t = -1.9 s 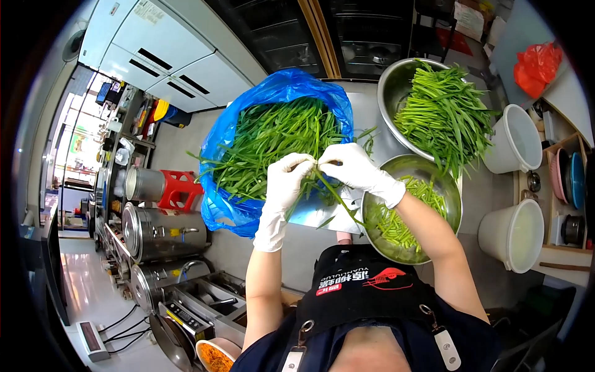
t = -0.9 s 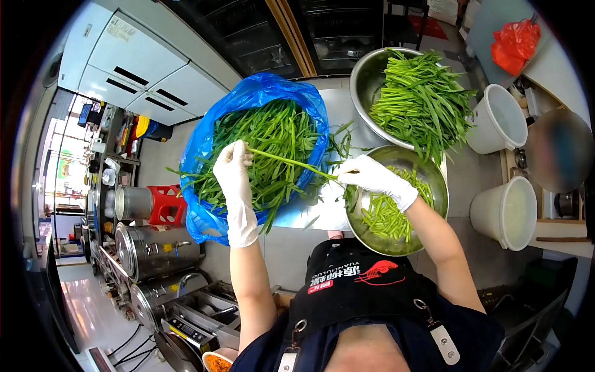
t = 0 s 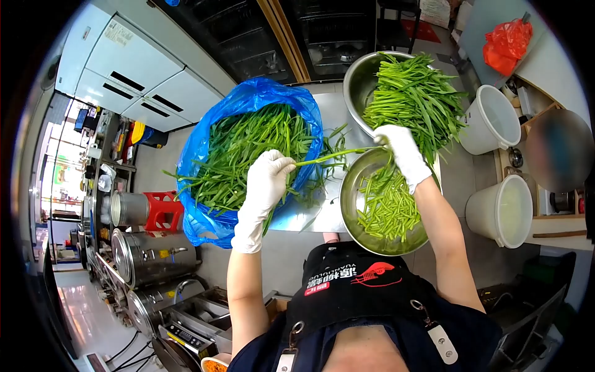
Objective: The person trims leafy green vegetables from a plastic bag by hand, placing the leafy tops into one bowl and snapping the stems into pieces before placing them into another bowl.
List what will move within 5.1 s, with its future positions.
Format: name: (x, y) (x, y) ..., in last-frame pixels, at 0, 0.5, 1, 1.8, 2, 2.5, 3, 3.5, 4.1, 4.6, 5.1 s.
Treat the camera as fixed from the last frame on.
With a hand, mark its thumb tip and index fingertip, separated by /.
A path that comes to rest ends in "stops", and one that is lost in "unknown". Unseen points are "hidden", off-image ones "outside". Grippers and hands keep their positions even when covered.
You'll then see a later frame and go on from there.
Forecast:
leafy green stalk: (338, 153) (320, 168) hidden hidden hidden hidden hidden hidden hidden hidden hidden
bunch of leafy tops: hidden hidden (419, 168) (367, 191) (354, 192) (352, 160) (355, 153) (355, 164) (353, 141) (363, 191) (406, 167)
leafy green stalk: hidden hidden hidden (294, 157) (310, 155) (334, 145) (339, 153) (326, 155) (331, 160) (325, 160) (327, 165)
left hand: (293, 168)/(291, 163) (312, 172)/(319, 175) (341, 188)/(338, 181) (288, 162)/(288, 159) (305, 164)/(303, 161) (328, 168)/(325, 164) (330, 176)/(328, 169) (284, 154)/(288, 144) (298, 165)/(305, 153) (317, 166)/(318, 156) (322, 173)/(319, 164)
right hand: (381, 129)/(375, 135) (328, 176)/(320, 163) (424, 130)/(417, 126) (348, 165)/(346, 166) (335, 156)/(332, 157) (338, 156)/(339, 151) (341, 156)/(339, 159) (347, 166)/(348, 163) (343, 142)/(342, 139) (334, 163)/(332, 162) (411, 128)/(403, 131)

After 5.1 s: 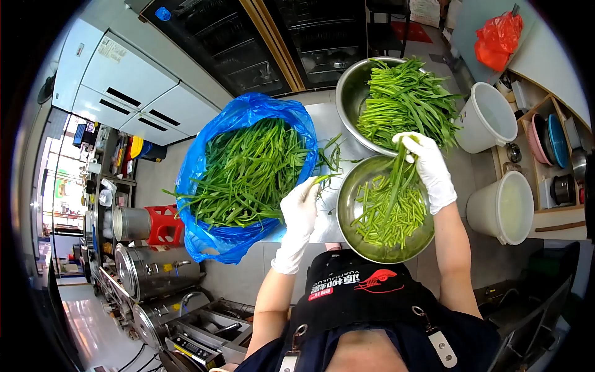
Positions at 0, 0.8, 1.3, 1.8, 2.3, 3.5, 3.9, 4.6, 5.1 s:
bunch of leafy tops: (400, 177) (411, 195) (417, 204) (410, 206) (400, 205) (285, 173) (291, 168) (305, 182) (337, 175)
handful of leafy green stalks: hidden hidden (275, 143) (209, 144) (154, 114) (234, 198) (240, 203) (252, 173) (202, 163)
left hand: (317, 187)/(314, 179) (258, 142)/(259, 141) (274, 127)/(273, 127) (197, 103)/(199, 99) (95, 103)/(102, 93) (219, 205)/(213, 195) (228, 204)/(224, 198) (221, 201)/(214, 194) (175, 221)/(169, 215)
right hand: (403, 137)/(396, 141) (413, 138)/(406, 145) (418, 159)/(411, 165) (408, 154)/(402, 161) (391, 150)/(386, 159) (227, 202)/(215, 193) (237, 205)/(234, 198) (281, 151)/(281, 157) (306, 137)/(308, 139)

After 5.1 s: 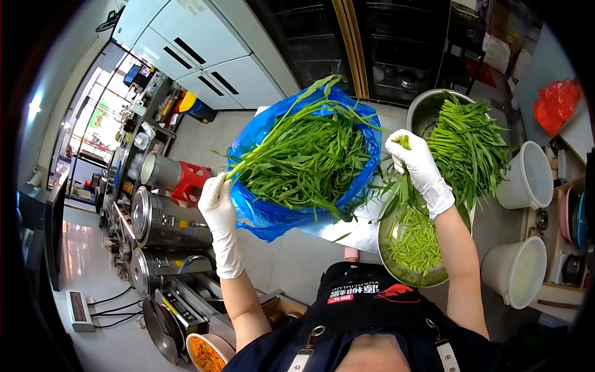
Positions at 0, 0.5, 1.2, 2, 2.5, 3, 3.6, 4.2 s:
bunch of leafy tops: (403, 188) (382, 182) (390, 186) (404, 170) (399, 165) (399, 167) (394, 181) (392, 194)
handful of leafy green stalks: (276, 135) (304, 159) (312, 166) (312, 180) (313, 168) (314, 176) (317, 172) (333, 199)
left hand: (228, 181)/(225, 173) (236, 196)/(236, 186) (257, 195)/(257, 190) (275, 195)/(274, 187) (273, 193)/(276, 192) (280, 196)/(285, 199) (274, 196)/(280, 204) (327, 195)/(326, 210)
right hand: (387, 144)/(387, 146) (360, 146)/(358, 138) (370, 144)/(369, 142) (339, 169)/(338, 168) (340, 162)/(340, 154) (340, 171)/(336, 160) (377, 140)/(372, 140) (341, 206)/(338, 198)

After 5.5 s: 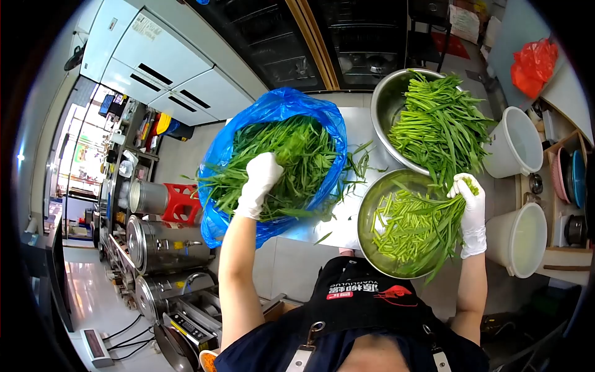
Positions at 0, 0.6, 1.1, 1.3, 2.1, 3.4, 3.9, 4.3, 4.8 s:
bunch of leafy tops: (448, 223) (444, 227) (442, 241) (445, 242) (385, 230) (418, 221) (404, 212) (414, 209) (402, 240)
leafy green stalk: hidden hidden hidden (284, 135) (355, 165) (362, 176) (367, 178) (355, 185) hidden
left hand: (278, 165)/(274, 163) (265, 165)/(255, 157) (289, 141)/(276, 143) (286, 129)/(283, 133) (355, 150)/(354, 157) (339, 178)/(339, 172) (343, 187)/(342, 182) (352, 188)/(349, 185) (379, 185)/(378, 184)
right hand: (460, 181)/(456, 179) (451, 182)/(448, 182) (453, 198)/(450, 198) (454, 198)/(450, 198) (360, 175)/(358, 177) (381, 188)/(385, 183) (407, 158)/(405, 157) (359, 192)/(358, 185) (397, 192)/(394, 200)

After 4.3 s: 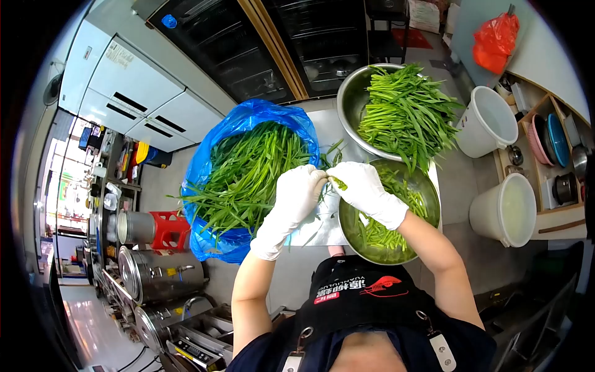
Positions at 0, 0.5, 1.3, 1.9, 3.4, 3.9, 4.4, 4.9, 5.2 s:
bunch of leafy tops: (389, 191) (383, 221) (381, 216) (337, 229) (391, 182) (375, 210) (436, 195) (419, 203) (399, 208)
leafy green stalk: hidden hidden (276, 171) (295, 164) (321, 182) (347, 200) hidden hidden hidden
thick branching green stalk: hidden hidden hidden hidden hidden hidden hidden (252, 158) (217, 141)
left hand: (326, 180)/(323, 177) (351, 174)/(350, 173) (274, 190)/(272, 190) (289, 199)/(286, 199) (310, 189)/(312, 184) (341, 202)/(348, 199) (265, 163)/(266, 167) (241, 165)/(239, 165) (216, 172)/(217, 170)
right hand: (333, 183)/(332, 177) (369, 177)/(368, 185) (356, 172)/(352, 176) (303, 190)/(302, 191) (334, 177)/(330, 170) (367, 167)/(362, 166) (450, 152)/(444, 154) (419, 158)/(412, 162) (387, 164)/(383, 168)

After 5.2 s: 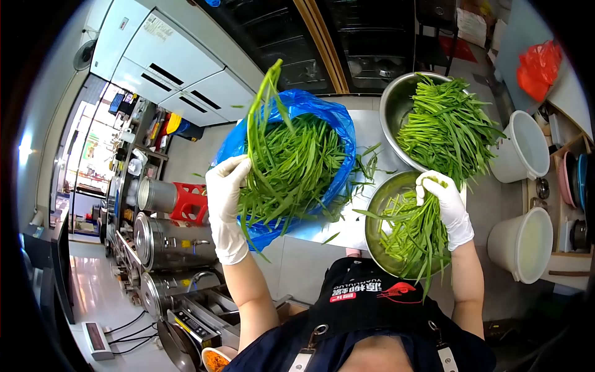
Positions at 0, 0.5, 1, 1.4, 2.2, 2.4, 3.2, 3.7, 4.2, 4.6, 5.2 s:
bunch of leafy tops: (427, 228) (424, 229) (426, 234) (414, 232) (395, 225) (393, 230) (401, 226) (405, 234) (410, 230) (421, 224) (429, 212)
thick branching green stalk: (255, 130) (169, 102) (132, 139) (115, 125) (355, 154) (354, 162) (366, 169) (365, 175) (378, 175) (396, 163) (355, 191)
long curved green stalk: hidden (255, 136) (221, 167) (258, 160) stops
left hand: (250, 162)/(251, 160) (185, 126)/(187, 114) (113, 139)/(124, 131) (105, 135)/(112, 128) (357, 195)/(356, 190) (333, 193)/(333, 187) (328, 171)/(328, 167) (353, 177)/(366, 175) (354, 182)/(358, 190) (349, 180)/(352, 182) (333, 163)/(336, 165)
right hand: (424, 181)/(419, 184) (416, 177)/(410, 181) (421, 183)/(417, 190) (403, 184)/(400, 190) (355, 176)/(355, 172) (356, 186)/(361, 180) (374, 202)/(375, 200) (383, 222)/(379, 215) (391, 209)/(386, 208) (404, 199)/(399, 197) (378, 218)/(379, 207)

